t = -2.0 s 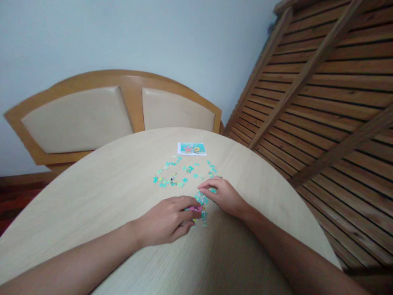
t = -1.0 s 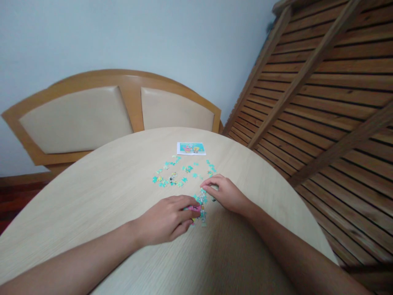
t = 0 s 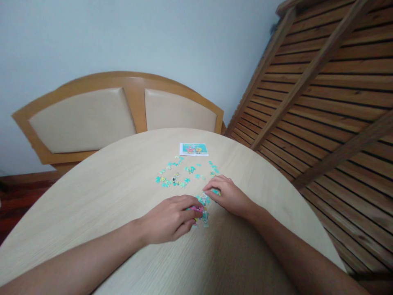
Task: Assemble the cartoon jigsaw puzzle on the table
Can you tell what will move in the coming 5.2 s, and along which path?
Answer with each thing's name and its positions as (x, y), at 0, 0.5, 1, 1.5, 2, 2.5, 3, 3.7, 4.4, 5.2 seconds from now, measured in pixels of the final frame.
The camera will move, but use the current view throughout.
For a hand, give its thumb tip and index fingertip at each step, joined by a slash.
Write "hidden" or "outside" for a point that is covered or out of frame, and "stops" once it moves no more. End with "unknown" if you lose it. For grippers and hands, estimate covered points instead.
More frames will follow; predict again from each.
partly assembled puzzle section with pink character: (199, 210) (198, 211) (198, 211) (198, 211) (199, 212) (197, 213) (197, 213) (195, 213) (190, 218) (189, 218)
pale turquoise puzzle piece: hidden hidden hidden (225, 190) (225, 190) (223, 189) (219, 187) (194, 192) (193, 196) (194, 198)
left hand: (194, 221)/(205, 219) (179, 192)/(183, 190) (179, 192)/(183, 183) (188, 202)/(195, 192) (193, 215)/(202, 211) (190, 211)/(195, 212) (191, 210)/(199, 208) (191, 194)/(192, 196) (189, 197)/(193, 197) (190, 198)/(193, 199)
right hand: (206, 192)/(204, 193) (208, 189)/(205, 188) (227, 179)/(221, 175) (230, 182)/(229, 185) (227, 191)/(225, 189) (228, 191)/(223, 190) (221, 189)/(218, 188) (198, 196)/(196, 192) (191, 216)/(189, 194) (191, 217)/(194, 202)

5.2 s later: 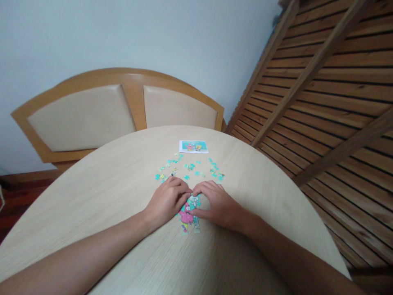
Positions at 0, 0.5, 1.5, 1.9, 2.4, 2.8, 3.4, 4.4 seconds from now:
partly assembled puzzle section with pink character: (189, 215) (191, 215) (194, 205) (194, 202) (195, 201) (193, 196) stops
pale turquoise puzzle piece: (193, 195) (198, 193) (198, 193) (198, 193) (199, 189) (197, 185) stops
turquoise puzzle piece with brown patch: (222, 175) (222, 175) (224, 176) (225, 176) (227, 177) (217, 178) (199, 195) (201, 194)
left hand: (191, 195)/(194, 196) (188, 206)/(194, 202) (198, 236)/(203, 223) (196, 236)/(204, 222) (195, 222)/(199, 218) (190, 212)/(195, 213) (189, 216)/(193, 215) (188, 215)/(192, 215)
right hand: (191, 214)/(194, 199) (197, 204)/(199, 193) (227, 178)/(221, 175) (227, 177)/(226, 176) (228, 179)/(228, 178) (216, 180)/(214, 177) (200, 197)/(198, 194) (204, 191)/(201, 192)

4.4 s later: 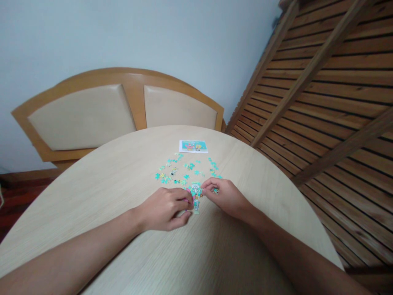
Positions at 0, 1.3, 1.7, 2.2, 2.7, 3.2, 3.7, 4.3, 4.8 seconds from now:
turquoise puzzle piece with brown patch: (201, 193) (199, 201) stops
right hand: (203, 190)/(201, 191) (203, 199)/(196, 201) (201, 198)/(196, 200) (200, 207)/(197, 201) (201, 207)/(197, 202) (202, 209)/(199, 201) (200, 206)/(198, 204) (228, 182)/(226, 184) (220, 193)/(220, 191)

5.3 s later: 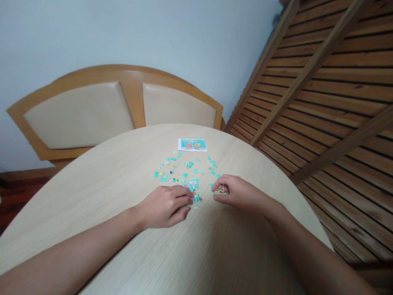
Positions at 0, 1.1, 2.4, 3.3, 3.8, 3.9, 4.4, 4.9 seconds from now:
yellow patterned puzzle piece: (223, 192) (224, 192) (221, 192) (203, 192) (204, 193) (204, 191) (203, 197) (203, 196)
right hand: (215, 197)/(213, 192) (221, 195)/(221, 192) (221, 197)/(223, 195) (205, 190)/(199, 190) (210, 193)/(201, 194) (208, 192)/(202, 191) (204, 195)/(205, 195) (205, 191)/(206, 196)

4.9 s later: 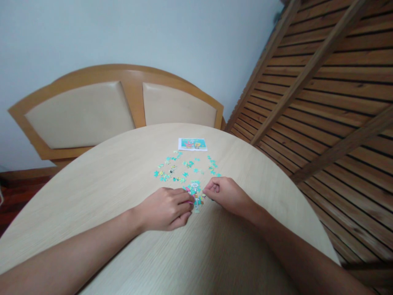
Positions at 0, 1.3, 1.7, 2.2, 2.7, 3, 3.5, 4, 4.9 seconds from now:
yellow puzzle piece: hidden hidden hidden hidden (219, 193) (220, 194) (206, 198) stops
left hand: (188, 211)/(191, 213) (188, 212)/(191, 213) (188, 212)/(191, 213) (189, 212)/(191, 214) (189, 211)/(191, 213) (189, 212)/(191, 213) (191, 214)/(203, 204) (190, 215)/(202, 206) (192, 218)/(205, 204)
right hand: (206, 191)/(206, 195) (205, 195)/(202, 190) (204, 196)/(202, 191) (212, 187)/(209, 189) (222, 193)/(218, 190) (223, 197)/(220, 194) (207, 198)/(208, 198) (209, 197)/(201, 202) (205, 198)/(202, 194)

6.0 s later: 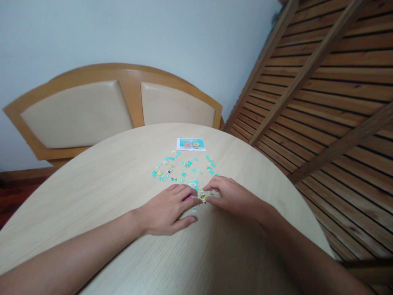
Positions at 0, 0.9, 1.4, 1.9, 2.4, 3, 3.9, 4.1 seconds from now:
puzzle piece with black tip: hidden hidden (212, 197) (209, 202) (205, 205) stops
left hand: (197, 221)/(204, 205) (197, 223)/(205, 205) (196, 223)/(205, 204) (193, 218)/(207, 201) (191, 217)/(206, 202) (191, 216)/(206, 203) (190, 212)/(202, 202) (190, 212)/(203, 202)
right hand: (208, 197)/(203, 192) (209, 195)/(204, 194) (212, 199)/(211, 192) (213, 205)/(207, 201) (207, 208)/(207, 208) (207, 207)/(210, 211) (207, 184)/(203, 181) (211, 185)/(206, 189)

